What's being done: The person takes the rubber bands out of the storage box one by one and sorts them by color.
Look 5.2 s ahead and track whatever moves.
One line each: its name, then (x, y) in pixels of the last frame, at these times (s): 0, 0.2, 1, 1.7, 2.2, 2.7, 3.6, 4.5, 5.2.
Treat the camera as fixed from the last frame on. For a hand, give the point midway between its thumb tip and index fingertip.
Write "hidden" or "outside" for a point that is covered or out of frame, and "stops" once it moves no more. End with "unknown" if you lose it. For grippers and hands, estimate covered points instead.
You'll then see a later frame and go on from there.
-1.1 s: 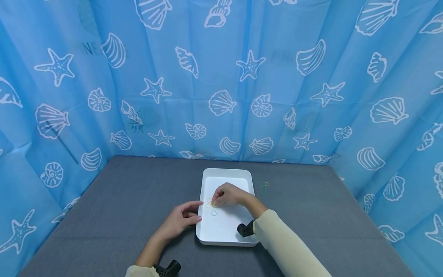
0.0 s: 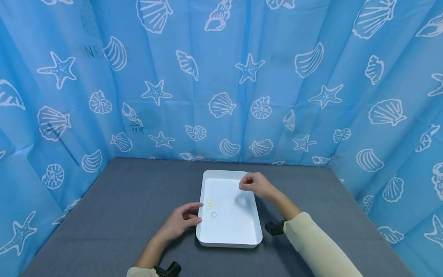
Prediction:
yellow rubber band: (240, 189) (247, 189) (266, 193) stops
right hand: (244, 187) (251, 187) (272, 191) (273, 190) (274, 189) (273, 184) (244, 174) (217, 193) (213, 200)

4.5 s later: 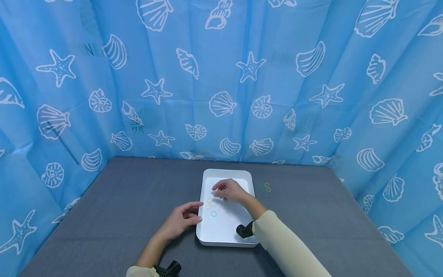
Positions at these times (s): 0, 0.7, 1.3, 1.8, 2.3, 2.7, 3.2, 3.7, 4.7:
yellow rubber band: (209, 201) (209, 201) (210, 202) (210, 202) (214, 198) (221, 194) (235, 191) (250, 190) (270, 196)
right hand: (217, 192) (213, 199) (215, 201) (215, 200) (219, 197) (226, 192) (239, 189) (255, 187) (275, 196)

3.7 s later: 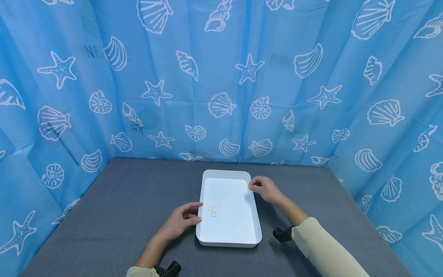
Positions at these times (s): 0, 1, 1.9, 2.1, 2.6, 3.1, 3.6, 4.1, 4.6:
yellow rubber band: (249, 190) (269, 197) stops
right hand: (254, 187) (274, 196) (274, 193) (275, 192) (267, 183) (254, 176) (239, 178) (223, 193) (219, 207)

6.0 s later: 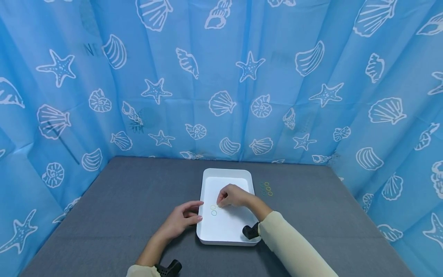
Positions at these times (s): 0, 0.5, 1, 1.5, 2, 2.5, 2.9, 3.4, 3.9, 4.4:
yellow rubber band: (219, 206) (223, 200) (235, 191) (250, 188) (262, 194) (270, 200) stops
right hand: (223, 205) (228, 198) (240, 189) (255, 185) (268, 192) (274, 198) (276, 197) (277, 197) (276, 191) (266, 179)

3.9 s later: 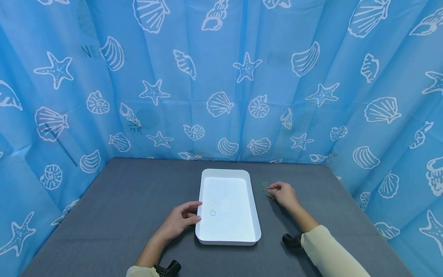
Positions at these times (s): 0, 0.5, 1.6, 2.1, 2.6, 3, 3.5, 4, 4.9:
yellow rubber band: (212, 207) (212, 207) (212, 207) (212, 207) (212, 207) (212, 207) (212, 207) (213, 207) (228, 195)
right hand: (274, 191) (264, 179) (232, 182) (220, 191) (215, 202) (214, 206) (216, 207) (218, 205) (232, 192)

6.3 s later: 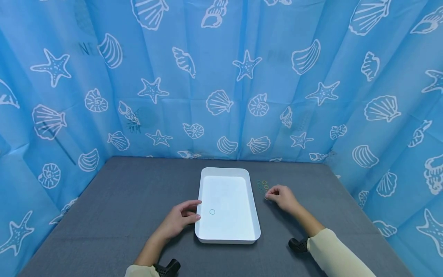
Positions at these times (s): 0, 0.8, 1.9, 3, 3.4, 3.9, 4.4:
right hand: (271, 197) (276, 200) (264, 191) (224, 202) (217, 207) (214, 212) (216, 211)

